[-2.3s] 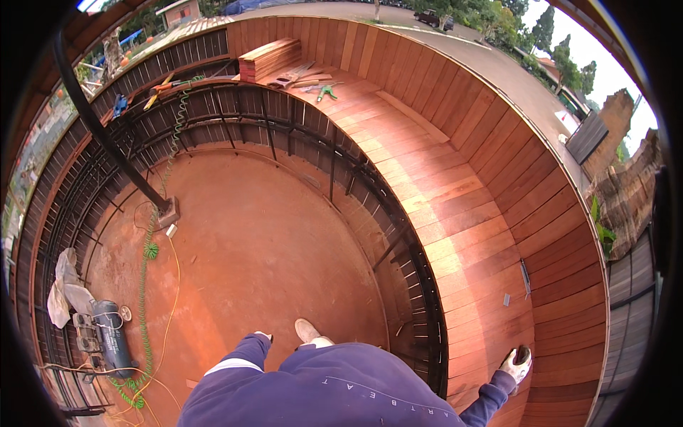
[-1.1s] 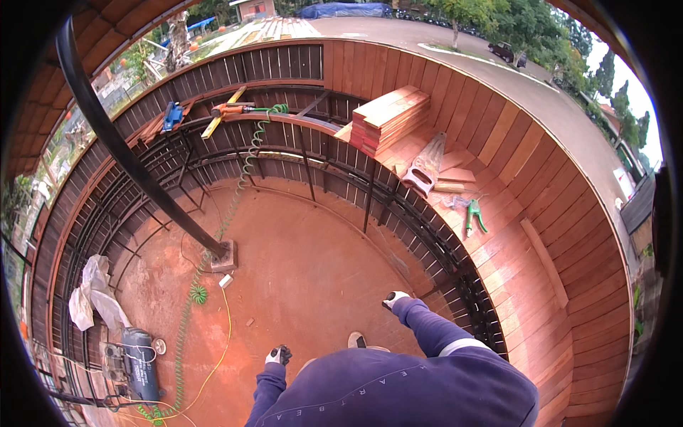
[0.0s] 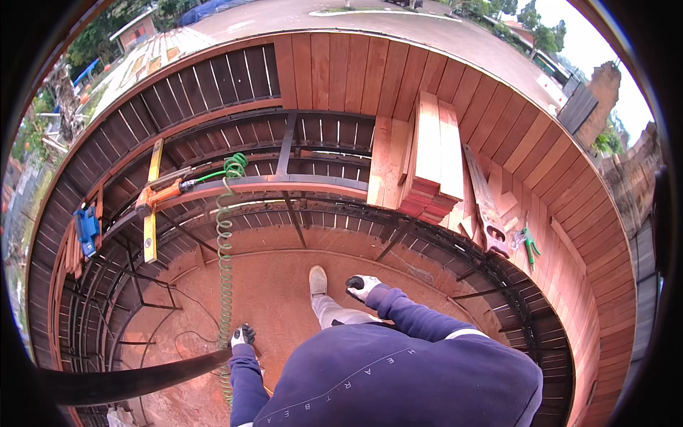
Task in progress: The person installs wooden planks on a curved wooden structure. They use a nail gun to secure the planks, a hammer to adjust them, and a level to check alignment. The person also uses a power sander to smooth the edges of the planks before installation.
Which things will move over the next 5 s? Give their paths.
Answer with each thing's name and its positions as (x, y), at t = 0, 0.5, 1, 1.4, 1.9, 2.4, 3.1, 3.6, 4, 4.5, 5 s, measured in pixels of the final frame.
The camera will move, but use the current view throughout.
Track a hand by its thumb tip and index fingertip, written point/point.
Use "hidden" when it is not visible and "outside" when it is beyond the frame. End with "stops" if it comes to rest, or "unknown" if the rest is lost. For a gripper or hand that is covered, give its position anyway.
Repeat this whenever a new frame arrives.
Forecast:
reddish wooden plank: (397, 163) (393, 144) (411, 146) (284, 127) (279, 133) (274, 111) (266, 72) stops
left hand: (242, 327)/(247, 328) (238, 311)/(241, 313) (225, 224)/(232, 219) (237, 158)/(243, 149) (253, 134)/(253, 133) (276, 128)/(279, 126) (268, 90)/(270, 86) (274, 97)/(276, 93) (276, 96)/(278, 91) (277, 101)/(281, 97) (269, 105)/(265, 102)
right hand: (347, 288)/(348, 282) (381, 168)/(398, 156) (407, 168)/(417, 165) (298, 160)/(304, 157) (312, 157)/(315, 151) (309, 135)/(308, 134) (323, 189)/(328, 183) (322, 188)/(329, 182) (323, 185)/(329, 180) (324, 186)/(331, 182) (325, 182)/(331, 176)

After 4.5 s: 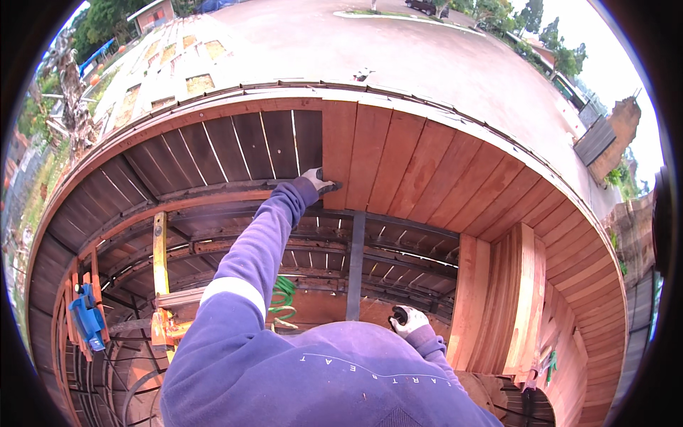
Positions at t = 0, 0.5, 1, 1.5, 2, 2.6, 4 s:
orange nail gun: (171, 327) (171, 327) (171, 327) (177, 326) (173, 320) (459, 300) (458, 280)
yellow spirit level: (162, 283) (162, 283) (162, 283) (162, 283) (164, 295) (148, 245) (315, 125)
green coiled air hose: (283, 297) (283, 297) (283, 297) (283, 297) (292, 291) (374, 382) (392, 365)
left hand: (335, 184)/(340, 176) (321, 185)/(314, 175) (315, 303)/(317, 291) (154, 338)/(149, 334) (166, 323)/(174, 325) (179, 296)/(175, 276) (324, 162)/(312, 142)
right hand: (391, 319)/(397, 309) (394, 317)/(400, 305) (398, 311)/(400, 299) (223, 337)/(206, 312) (200, 336)/(198, 316) (436, 322)/(459, 310) (446, 301)/(471, 289)

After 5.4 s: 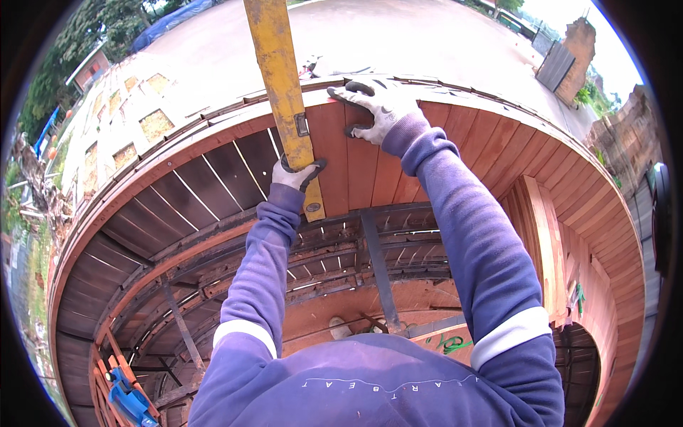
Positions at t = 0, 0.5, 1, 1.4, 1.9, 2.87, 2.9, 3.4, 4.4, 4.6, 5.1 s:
left hand: (319, 164)/(311, 154) (316, 163)/(306, 153) (317, 162)/(307, 154) (318, 161)/(307, 155) (316, 163)/(305, 154) (315, 162)/(304, 154) (315, 162)/(304, 154) (314, 168)/(307, 153) (315, 177)/(310, 163) stops

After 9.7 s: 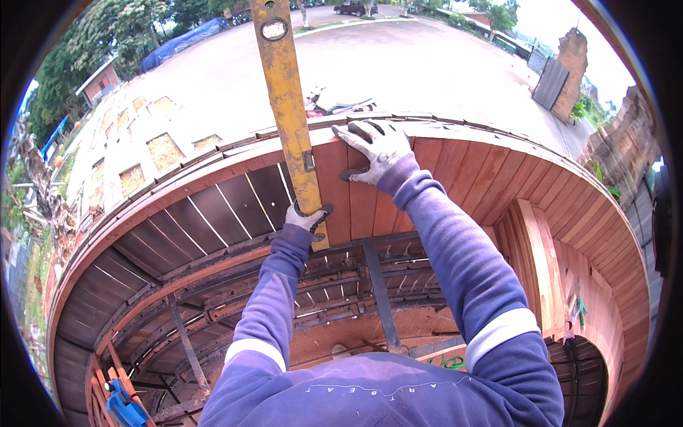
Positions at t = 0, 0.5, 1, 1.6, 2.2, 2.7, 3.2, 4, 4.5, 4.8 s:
yellow spirit level: (299, 158) (299, 158) (298, 159) (301, 158) (299, 158) (298, 158) (296, 158) (295, 157) (248, 167) (263, 214)
left hand: (322, 211)/(318, 200) (324, 210)/(318, 200) (324, 211)/(317, 199) (324, 211)/(319, 200) (324, 210)/(318, 198) (323, 210)/(317, 200) (323, 210)/(317, 199) (321, 210)/(316, 200) (293, 218)/(282, 209) (320, 281)/(305, 268)
right hand: (346, 175)/(338, 128) (345, 176)/(337, 127) (345, 176)/(336, 128) (348, 176)/(340, 129) (348, 174)/(340, 128) (347, 173)/(339, 127) (347, 174)/(339, 127) (347, 173)/(339, 126) (348, 164)/(344, 113) (355, 186)/(375, 129)

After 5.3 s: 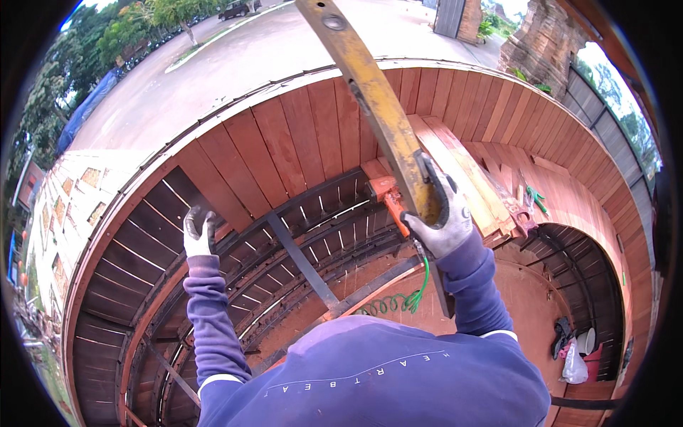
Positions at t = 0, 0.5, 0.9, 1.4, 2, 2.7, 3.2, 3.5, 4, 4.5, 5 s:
reddish wooden plank: (213, 187) (212, 191) (209, 277) (191, 391) outside hidden hidden hidden hidden hidden hidden
yellow spirit level: (397, 144) (451, 161) (455, 195) (455, 195) hidden hidden hidden hidden hidden hidden hidden
left hand: (209, 217)/(199, 207) (219, 202)/(215, 197) (208, 279)/(206, 271) (175, 381)/(181, 374) outside unknown
right hand: (410, 219)/(429, 158) (478, 209)/(484, 180) (484, 192)/(485, 172) (327, 292)/(297, 276) (261, 409)/(245, 400) outside outside outside outside outside outside

